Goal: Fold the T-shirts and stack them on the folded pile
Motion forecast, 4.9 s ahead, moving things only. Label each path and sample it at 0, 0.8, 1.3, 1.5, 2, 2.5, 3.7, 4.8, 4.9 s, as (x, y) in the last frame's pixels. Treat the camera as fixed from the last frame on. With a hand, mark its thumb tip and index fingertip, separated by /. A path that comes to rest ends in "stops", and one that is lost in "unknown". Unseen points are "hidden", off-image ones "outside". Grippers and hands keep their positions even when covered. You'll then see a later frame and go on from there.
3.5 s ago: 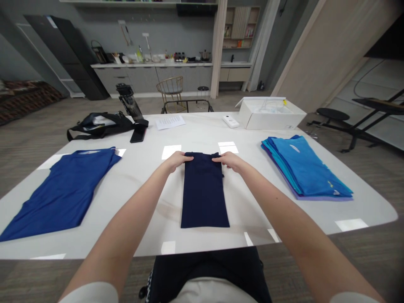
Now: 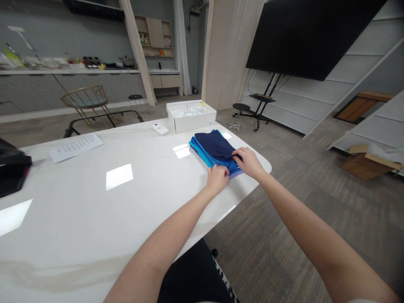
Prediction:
blue polo shirt with striped trim: outside outside outside outside outside outside (84, 234) (68, 256) (76, 254)
left hand: (226, 175)/(229, 175) (169, 200)/(175, 198) (28, 254)/(42, 244) outside outside (36, 235)/(45, 232) (90, 244)/(100, 238) (2, 257)/(14, 257) unknown
right hand: (235, 157)/(231, 157) (206, 165)/(205, 161) (54, 234)/(54, 230) outside outside (46, 216)/(43, 218) (132, 298)/outside (74, 213)/(70, 210) (78, 215)/(71, 205)

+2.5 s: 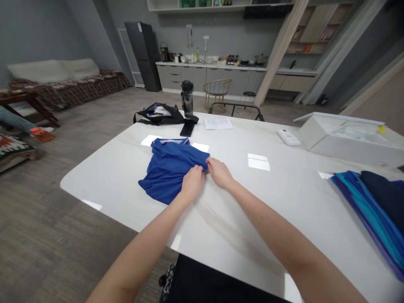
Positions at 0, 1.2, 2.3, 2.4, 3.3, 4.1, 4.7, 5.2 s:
blue polo shirt with striped trim: (172, 170) (253, 207) (232, 210) (224, 208) (217, 212) (221, 208) (233, 207) (230, 203)
left hand: (202, 173)/(203, 174) (239, 211)/(241, 212) (202, 178)/(202, 181) unknown
right hand: (209, 165)/(206, 165) outside (228, 177)/(225, 172) (222, 177)/(220, 167) (294, 190)/(293, 191) (285, 172)/(282, 173) (278, 166)/(274, 162) (253, 154)/(252, 152)

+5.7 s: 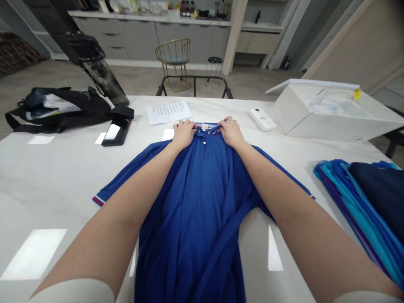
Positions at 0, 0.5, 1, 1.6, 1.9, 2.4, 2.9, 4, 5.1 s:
blue polo shirt with striped trim: (197, 210) (197, 213) (193, 238) (193, 239) (197, 226) (199, 217) (199, 220) (201, 213) (200, 264)
left hand: (195, 130)/(196, 129) (195, 135)/(197, 127) (134, 164)/(130, 157) (114, 154)/(115, 149) (149, 148)/(145, 144) (145, 137)/(145, 136) (168, 139)/(168, 130) (186, 148)/(187, 140) outside
right hand: (220, 128)/(218, 126) (224, 135)/(224, 125) (288, 172)/(291, 169) (292, 159)/(289, 154) (258, 150)/(263, 148) (265, 139)/(264, 141) (246, 137)/(247, 134) (267, 148)/(267, 143) outside

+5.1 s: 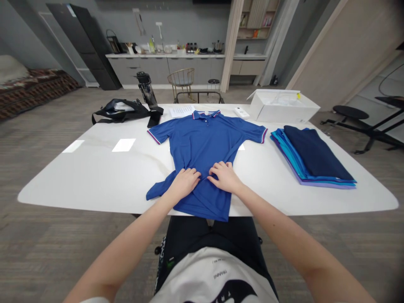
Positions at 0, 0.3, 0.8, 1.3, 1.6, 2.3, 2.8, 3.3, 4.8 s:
blue polo shirt with striped trim: (203, 156) (204, 157) (204, 157) (204, 158) (206, 156) (206, 156) (209, 161) stops
left hand: (199, 180)/(200, 177) (209, 200)/(208, 196) (204, 207)/(206, 202) (188, 209)/(195, 203) (172, 206)/(181, 198) (159, 200)/(164, 193) (155, 208)/(162, 203) (152, 222)/(155, 218) (149, 202)/(146, 207)
right hand: (209, 177)/(212, 177) (214, 199)/(209, 193) (223, 207)/(217, 199) (245, 201)/(240, 198) (277, 202)/(273, 199) (279, 206)/(273, 204) (268, 221)/(266, 213) (271, 215)/(276, 220) (280, 200)/(286, 203)

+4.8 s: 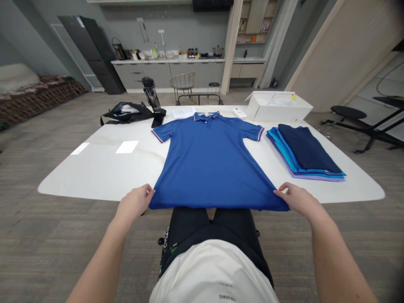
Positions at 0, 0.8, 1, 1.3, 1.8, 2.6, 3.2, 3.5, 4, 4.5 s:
left hand: (154, 191)/(151, 196) (189, 128)/(186, 125) (185, 124)/(180, 123) (183, 123)/(178, 122) (200, 119)/(197, 116) (192, 121)/(188, 118) (183, 122)/(181, 120) (186, 124)/(183, 122) (196, 138)/(196, 133) (201, 154)/(199, 146)
right hand: (273, 190)/(279, 193) (225, 126)/(228, 125) (232, 121)/(238, 122) (234, 122)/(240, 121) (211, 118)/(215, 116) (220, 119)/(224, 117) (234, 121)/(239, 120) (226, 125)/(229, 123) (219, 136)/(220, 132) (222, 149)/(224, 142)

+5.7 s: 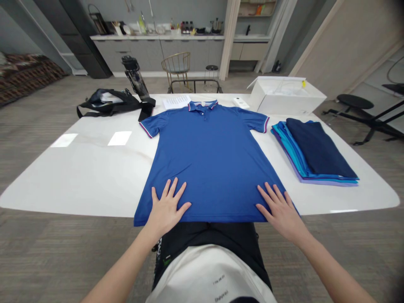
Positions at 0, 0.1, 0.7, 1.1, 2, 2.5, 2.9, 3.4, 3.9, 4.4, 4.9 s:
blue polo shirt with striped trim: (208, 160) (208, 160) (208, 160) (208, 160) (208, 160) (208, 160) (208, 160) (208, 160) (212, 157) (214, 154) (204, 150)
left hand: (188, 203)/(187, 184) (187, 203)/(187, 185) (193, 201)/(196, 183) (191, 163)/(190, 151) (176, 156)/(169, 146) (186, 164)/(184, 153) (199, 146)/(198, 137) (199, 134)/(199, 130) (228, 106)/(228, 106) (229, 103)/(230, 103) (209, 93)/(209, 98)
right hand: (258, 206)/(258, 187) (260, 207)/(259, 189) (234, 200)/(231, 182) (236, 164)/(236, 154) (234, 162)/(236, 151) (233, 162)/(236, 152) (218, 146)/(219, 137) (227, 132)/(228, 129) (261, 114)/(261, 115) (266, 108)/(271, 111) (212, 94)/(212, 99)

